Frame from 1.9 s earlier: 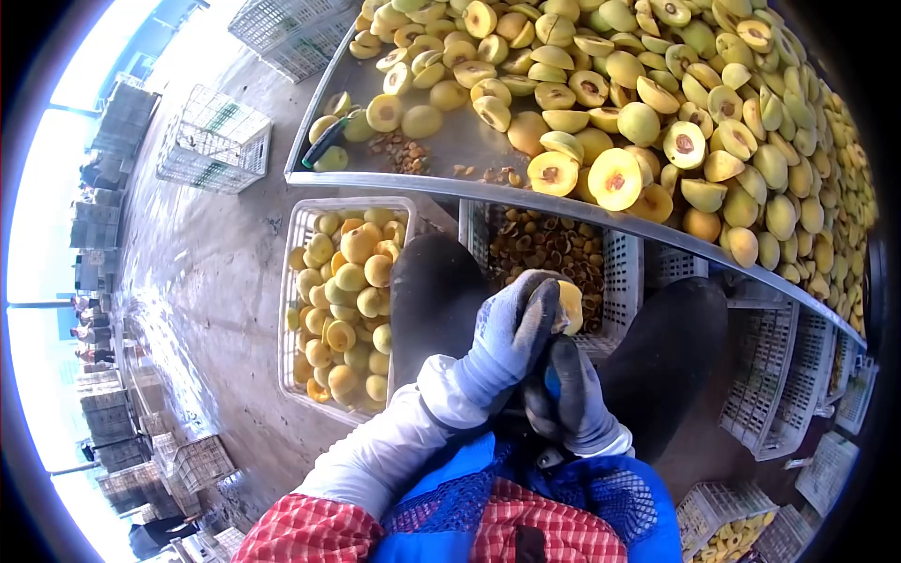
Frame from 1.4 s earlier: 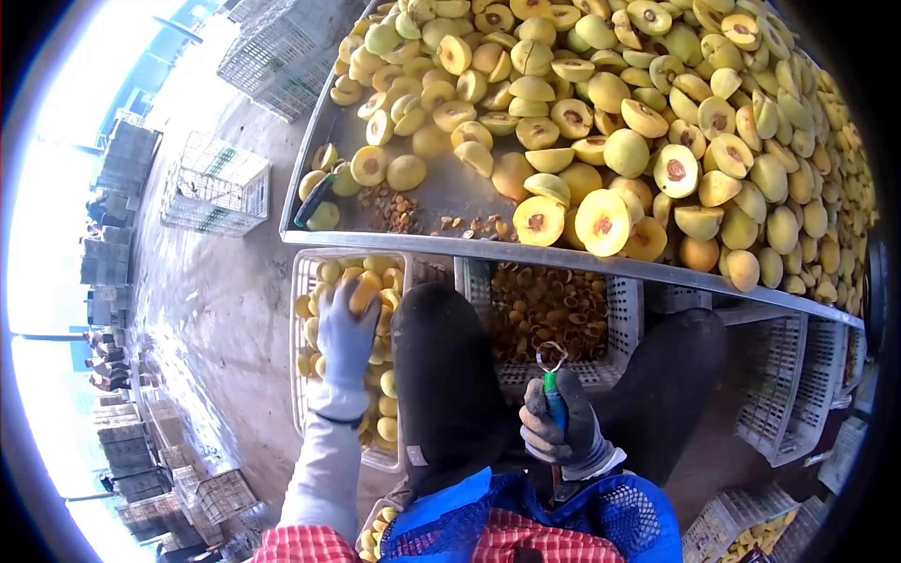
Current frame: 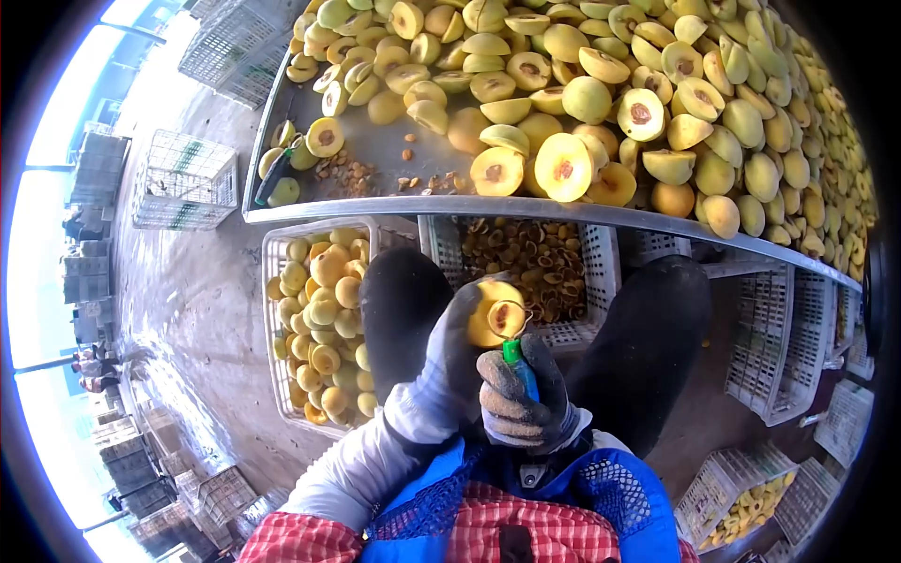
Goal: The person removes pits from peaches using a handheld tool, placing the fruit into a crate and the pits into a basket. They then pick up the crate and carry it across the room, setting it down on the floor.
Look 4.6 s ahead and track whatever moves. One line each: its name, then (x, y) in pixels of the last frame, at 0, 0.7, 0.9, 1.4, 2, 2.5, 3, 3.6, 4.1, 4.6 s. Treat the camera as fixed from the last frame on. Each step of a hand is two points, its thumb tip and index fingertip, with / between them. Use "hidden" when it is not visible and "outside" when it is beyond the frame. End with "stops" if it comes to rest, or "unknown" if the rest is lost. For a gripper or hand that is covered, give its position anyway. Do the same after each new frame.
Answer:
pitting tool with blue and green handle: (518, 360) (517, 308) (520, 288) (514, 330) (525, 382) (528, 359) (543, 318) (563, 308) (534, 361) (543, 360)
yellow-green peach half: (325, 137) (346, 128) (414, 176) (493, 292) (520, 326) (321, 318) hidden hidden hidden hidden
large yellow peach half: (497, 172) (497, 172) (497, 172) (497, 172) (497, 172) (497, 172) (503, 170) (525, 289) (517, 322) (524, 325)
peach pit: (496, 173) (496, 173) (496, 173) (496, 173) (496, 173) (496, 173) hidden hidden (520, 335) (533, 333)
left hand: (462, 289)/(488, 279) (354, 142)/(348, 116) (420, 187)/(408, 138) (475, 269)/(486, 246) (521, 309)/(533, 286) (321, 310)/(304, 299) (500, 160)/(489, 149) (523, 288)/(518, 254) (515, 302)/(525, 294) (526, 305)/(535, 301)
right hand: (531, 329)/(513, 384) (528, 285)/(499, 317) (510, 292)/(495, 304) (499, 338)/(502, 324) (536, 352)/(516, 405) (539, 332)/(515, 379) (554, 301)/(521, 324) (544, 313)/(531, 305) (521, 370)/(527, 346) (529, 367)/(530, 342)

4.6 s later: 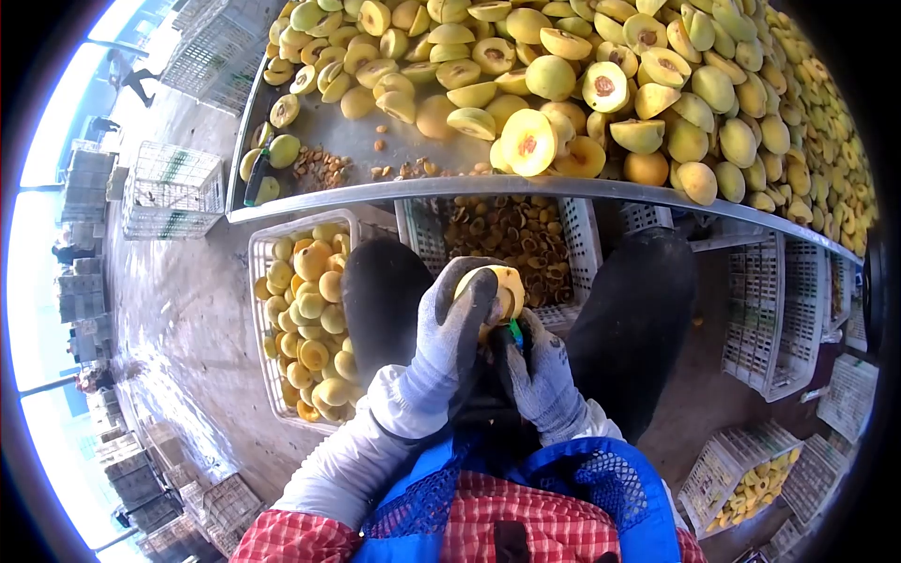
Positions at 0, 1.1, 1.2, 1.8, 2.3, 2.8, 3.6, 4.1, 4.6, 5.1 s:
pitting tool with blue and green handle: (515, 332) (514, 323) (510, 329) (504, 366) (491, 372) (511, 361) (471, 336) (477, 342) (461, 340) (472, 345)
large yellow peach half: (491, 296) (495, 286) (492, 291) (497, 303) (494, 312) (432, 315) (293, 267) hidden hidden hidden
peach pit: (500, 303) hidden hidden hidden hidden (518, 313) (475, 301) hidden hidden hidden
left hand: (488, 273)/(501, 271) (496, 287)/(491, 258) (500, 288)/(490, 260) (508, 313)/(496, 278) (502, 321)/(492, 300) (396, 294)/(427, 291) (317, 288)/(304, 271) (271, 269)/(258, 252) (322, 297)/(306, 268) (291, 340)/(274, 333)
right hand: (501, 339)/(502, 315) (506, 332)/(486, 327) (491, 344)/(477, 339) (509, 335)/(496, 378) (500, 344)/(490, 382) (526, 334)/(504, 379) (480, 310)/(456, 342) (478, 311)/(466, 340) (457, 305)/(452, 332) (471, 310)/(459, 335)

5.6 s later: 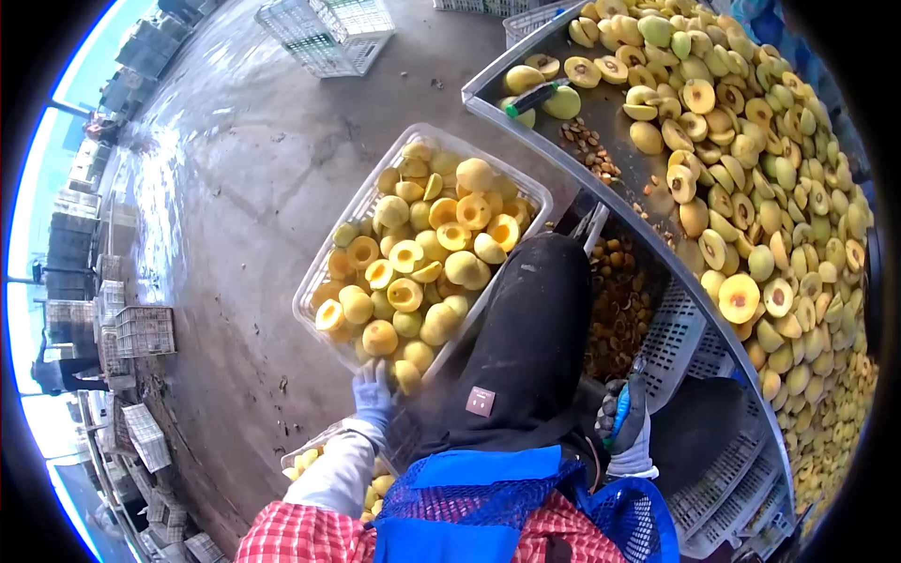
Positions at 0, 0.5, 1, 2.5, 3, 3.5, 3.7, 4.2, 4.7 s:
pitting tool with blue and green handle: (624, 403) (619, 401) (620, 403) (613, 398) (622, 403) (626, 400) (622, 394) (615, 387) (616, 380)
left hand: (403, 387)/(389, 359) (464, 335)/(467, 304) (337, 295)/(312, 276) (397, 327)/(373, 299) (479, 256)/(480, 228) (508, 191)/(496, 161) (492, 183)/(468, 154) (514, 205)/(495, 167) (515, 227)/(499, 191)
right hand: (641, 381)/(617, 386) (636, 376)/(615, 387) (636, 375)/(617, 384) (631, 372)/(608, 379) (640, 375)/(622, 384) (641, 380)/(626, 378) (638, 367)/(618, 376) (630, 356)/(608, 370) (627, 351)/(608, 365)

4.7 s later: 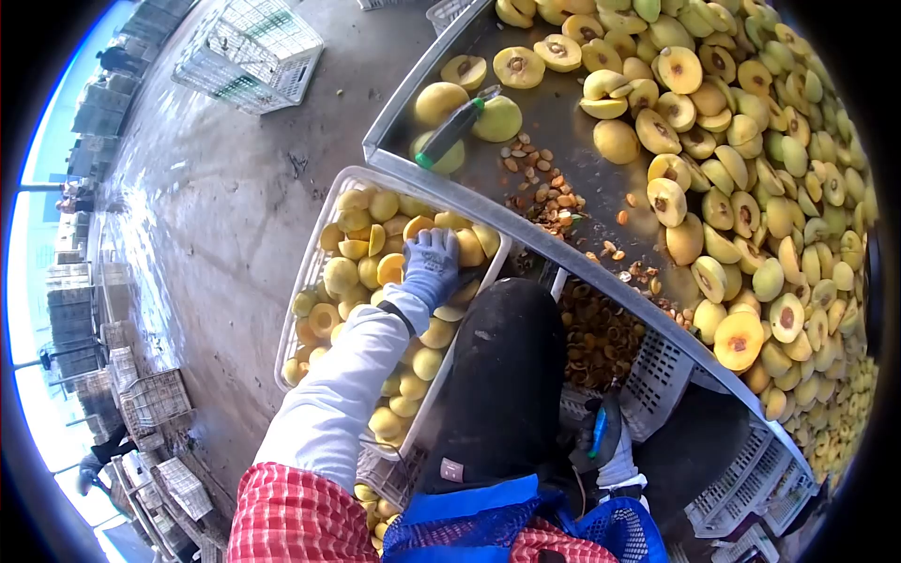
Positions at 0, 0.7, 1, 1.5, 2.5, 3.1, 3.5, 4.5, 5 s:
left hand: (471, 272)/(447, 233) (397, 291)/(367, 258) (348, 275)/(322, 255) (397, 218)/(372, 189) (318, 284)/(297, 261) (326, 296)/(308, 280) (299, 284)/(296, 277) (330, 255)/(338, 260) (365, 256)/(338, 229)

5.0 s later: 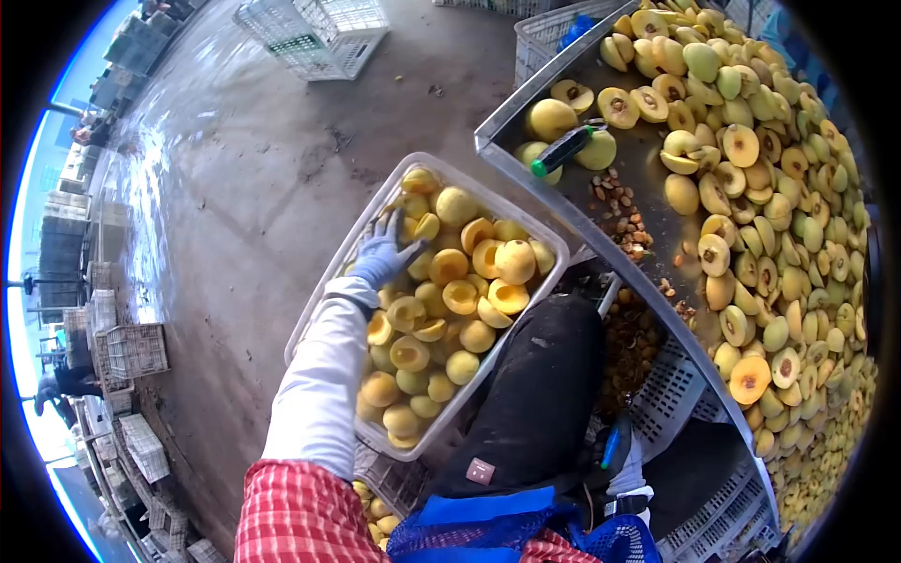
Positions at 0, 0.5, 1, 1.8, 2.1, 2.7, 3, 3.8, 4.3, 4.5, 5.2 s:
yellow-green peach half: hidden hidden hidden hidden hidden hidden hidden hidden (400, 330) (373, 389) hidden
left hand: (422, 246)/(396, 212) (481, 235)/(467, 193) (432, 368)/(419, 330) (337, 375)/(312, 359) (373, 370)/(354, 342) (421, 315)/(401, 279) (394, 358)/(378, 337) (363, 317)/(343, 291) (399, 341)/(399, 322) (366, 399)/(365, 373) (441, 364)/(418, 328)
right hand: (625, 416)/(608, 425) (636, 416)/(621, 427) (640, 421)/(624, 429) (629, 421)/(615, 432) (631, 420)/(615, 433) (644, 424)/(628, 432) (636, 417)/(612, 433) (620, 413)/(604, 429) (633, 418)/(620, 429) (636, 418)/(622, 430) (633, 416)/(614, 429)

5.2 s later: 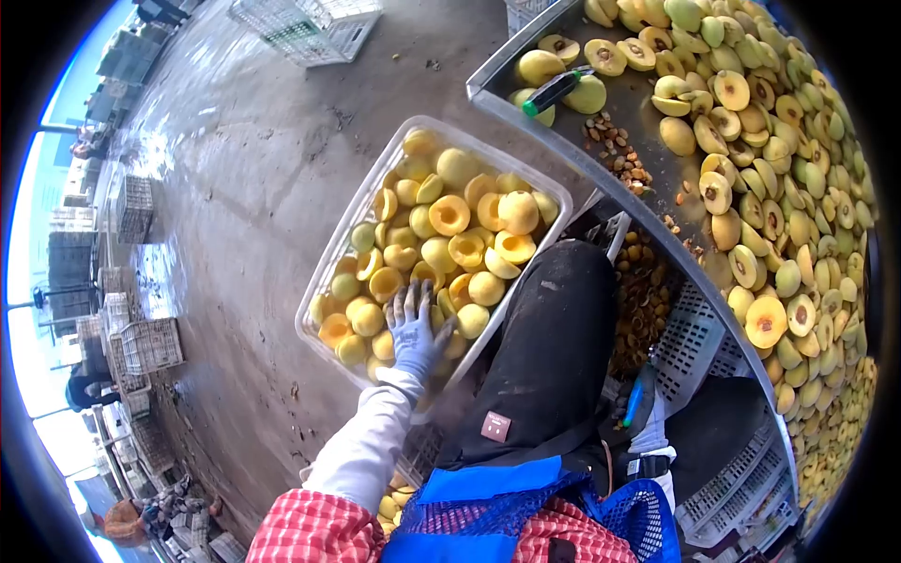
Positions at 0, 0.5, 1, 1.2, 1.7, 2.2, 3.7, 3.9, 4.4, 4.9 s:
left hand: (450, 317)/(425, 281) (530, 231)/(533, 188) (429, 171)/(401, 146) (435, 180)/(415, 152) (439, 125)/(425, 115) (442, 112)/(431, 101) (437, 286)/(420, 256) (462, 293)/(445, 255) (472, 227)/(449, 195) (503, 254)/(480, 213)
right hand: (649, 368)/(631, 384) (630, 379)/(626, 373) (640, 371)/(623, 378) (638, 370)/(622, 375) (639, 370)/(626, 372) (633, 363)/(624, 361) (658, 370)/(645, 383) stops

